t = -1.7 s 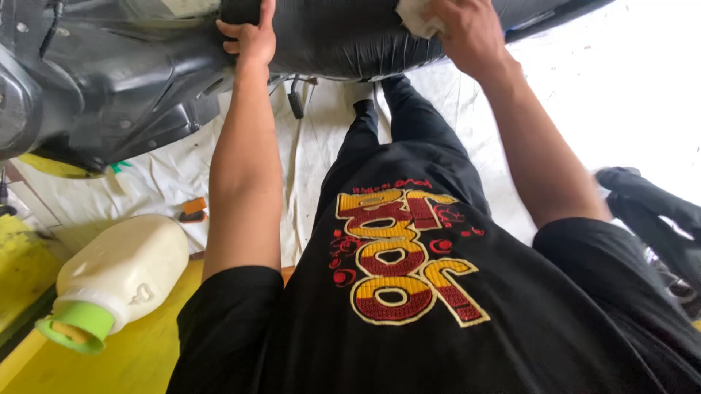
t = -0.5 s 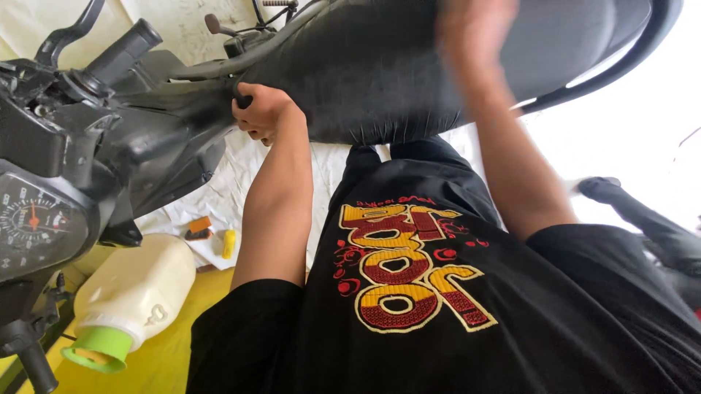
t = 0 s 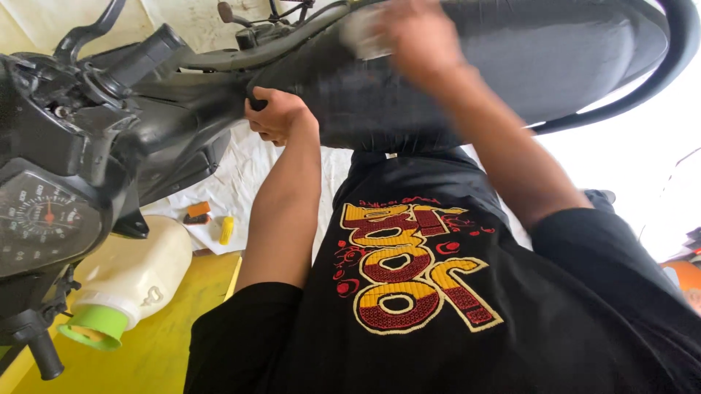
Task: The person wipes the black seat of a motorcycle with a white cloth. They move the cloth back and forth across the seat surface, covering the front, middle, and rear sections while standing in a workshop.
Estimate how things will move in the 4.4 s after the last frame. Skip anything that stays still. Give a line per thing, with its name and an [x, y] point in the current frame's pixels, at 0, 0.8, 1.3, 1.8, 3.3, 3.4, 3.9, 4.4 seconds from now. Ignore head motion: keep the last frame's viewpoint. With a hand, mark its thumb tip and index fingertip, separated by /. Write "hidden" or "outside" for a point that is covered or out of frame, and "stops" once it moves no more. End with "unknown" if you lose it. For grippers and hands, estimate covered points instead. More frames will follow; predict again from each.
white cloth: [365, 33] [446, 27] [414, 63] [575, 67] hidden [424, 85] [451, 49] [370, 84]
left hand: [254, 92]/[250, 100] [260, 92]/[254, 100] [261, 80]/[257, 95] [261, 64]/[241, 79] [320, 87]/[262, 80] [319, 92]/[261, 83] [310, 94]/[251, 84] [300, 93]/[241, 84]
right hand: [401, 44]/[380, 31] [482, 44]/[475, 29] [427, 108]/[406, 96] [589, 54]/[593, 56] unknown

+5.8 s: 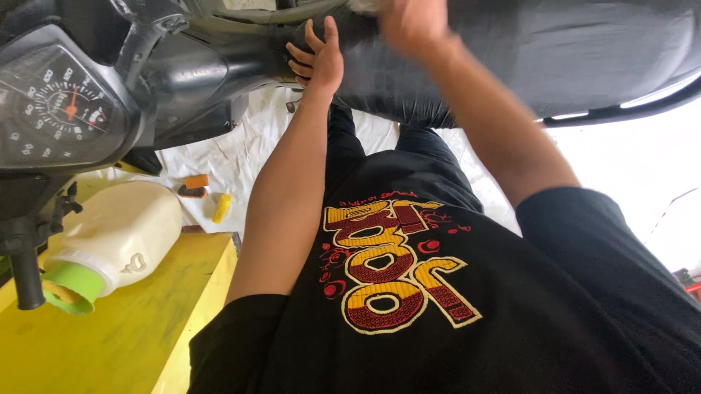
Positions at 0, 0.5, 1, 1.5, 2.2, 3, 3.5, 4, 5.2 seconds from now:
white cloth: [366, 7] [473, 28] [411, 140] outside [359, 53] [440, 61] [379, 45] [371, 58] [417, 35]
left hand: [329, 25]/[305, 20] [324, 18]/[301, 15] [326, 11]/[302, 3] [363, 35]/[324, 14] [377, 55]/[363, 45] [428, 89]/[452, 59] [400, 62]/[404, 33] [356, 76]/[364, 43] [413, 62]/[418, 20]
right hand: [392, 12]/[396, 16] [416, 78]/[403, 55] [417, 135]/[409, 131] outside [514, 85]/[525, 35] [607, 74]/[657, 24] [610, 68]/[654, 25] [609, 60]/[653, 25] [625, 54]/[684, 18]

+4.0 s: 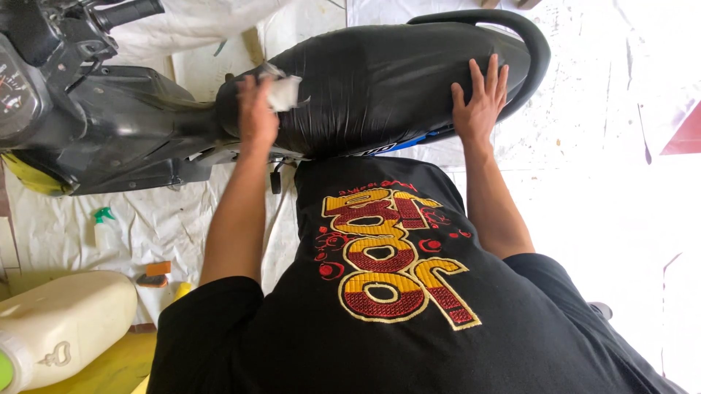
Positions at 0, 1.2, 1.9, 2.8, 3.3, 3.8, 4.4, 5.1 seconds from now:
white cloth: [280, 90] [315, 74] [289, 77] [328, 79] [279, 83] [295, 84] [376, 71] [377, 83]
left hand: [269, 105]/[271, 77] [317, 96]/[312, 61] [301, 95]/[289, 59] [323, 110]/[330, 74] [278, 108]/[260, 71] [277, 94]/[268, 64] [369, 108]/[385, 84] [371, 115]/[387, 85]
right hand: [454, 87]/[473, 60] [463, 82]/[490, 54] [462, 81]/[489, 54] [461, 81]/[488, 53] [461, 84]/[488, 56] [459, 84]/[484, 55] [459, 87]/[488, 57] [420, 102]/[442, 68]

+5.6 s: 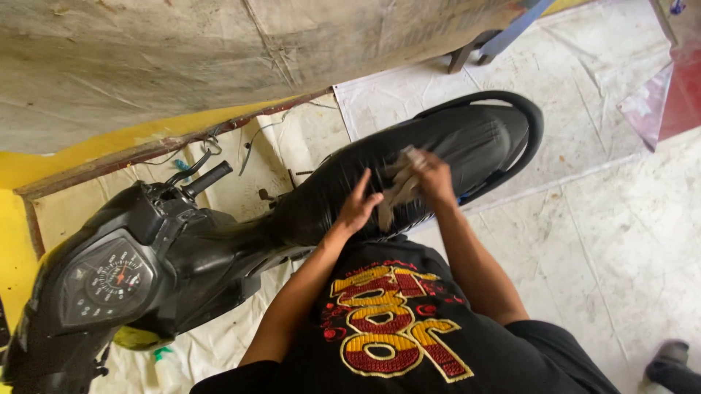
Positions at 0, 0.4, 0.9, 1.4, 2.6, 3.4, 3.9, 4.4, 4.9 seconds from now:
white cloth: [399, 184] [413, 165] [458, 151] [430, 149] [457, 133] [461, 125] [407, 158] [397, 152] [481, 102]
left hand: [384, 201]/[372, 173] [379, 202]/[342, 164] [378, 213]/[338, 168] [370, 216]/[328, 174] [344, 194]/[321, 177] [362, 192]/[329, 164] [361, 192]/[329, 165] [360, 192]/[327, 166] [347, 185]/[324, 166]
right hand: [411, 163]/[413, 152] [411, 183]/[405, 170] [482, 149]/[478, 140] [417, 167]/[405, 157] [465, 132]/[473, 113] [454, 141]/[457, 124] [413, 175]/[409, 152] [405, 166]/[405, 149] [481, 114]/[491, 96]

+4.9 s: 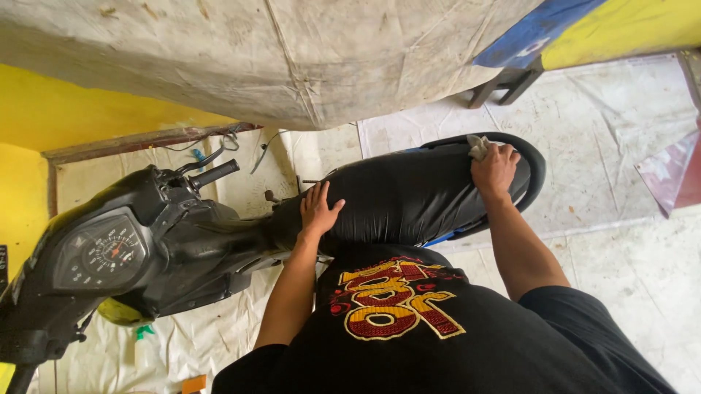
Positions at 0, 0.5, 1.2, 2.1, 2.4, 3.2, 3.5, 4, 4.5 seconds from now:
white cloth: [479, 148] [453, 153] [447, 152] [461, 168] [407, 185] [376, 192] [378, 195] [391, 180] [465, 160]
left hand: [344, 201]/[326, 180] [349, 199]/[321, 183] [355, 209]/[319, 185] [340, 214]/[320, 184] [346, 214]/[326, 183] [348, 211]/[325, 182] [348, 209]/[324, 180] [321, 197]/[309, 185] [319, 200]/[302, 191]
right hand: [477, 158]/[488, 144] [462, 159]/[457, 144] [452, 163]/[452, 145] [464, 183]/[460, 167] [408, 204]/[403, 184] [381, 206]/[374, 193] [384, 202]/[376, 185] [403, 196]/[396, 179] [480, 167]/[472, 152]

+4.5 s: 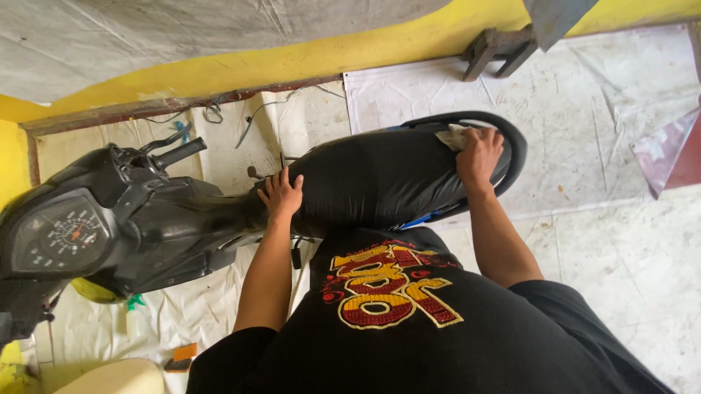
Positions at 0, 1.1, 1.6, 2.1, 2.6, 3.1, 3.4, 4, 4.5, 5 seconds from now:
white cloth: [453, 138] [398, 145] [420, 127] [375, 151] [404, 128] [427, 133] [400, 142] [467, 100] [433, 109] [426, 115]
left hand: [302, 175]/[285, 165] [310, 180]/[295, 169] [288, 166]/[268, 171] [271, 165]/[268, 171] [285, 159]/[275, 157] [285, 158]/[279, 159] [284, 160]/[278, 160] [283, 165]/[277, 168] [283, 172]/[272, 169] [285, 171]/[272, 169]
right hand: [468, 146]/[461, 130] [403, 164]/[398, 144] [430, 145]/[435, 123] [389, 165]/[381, 148] [408, 148]/[401, 132] [438, 149]/[438, 134] [397, 163]/[395, 149] [453, 114]/[464, 98] [438, 112]/[439, 105] [438, 127]/[422, 117]

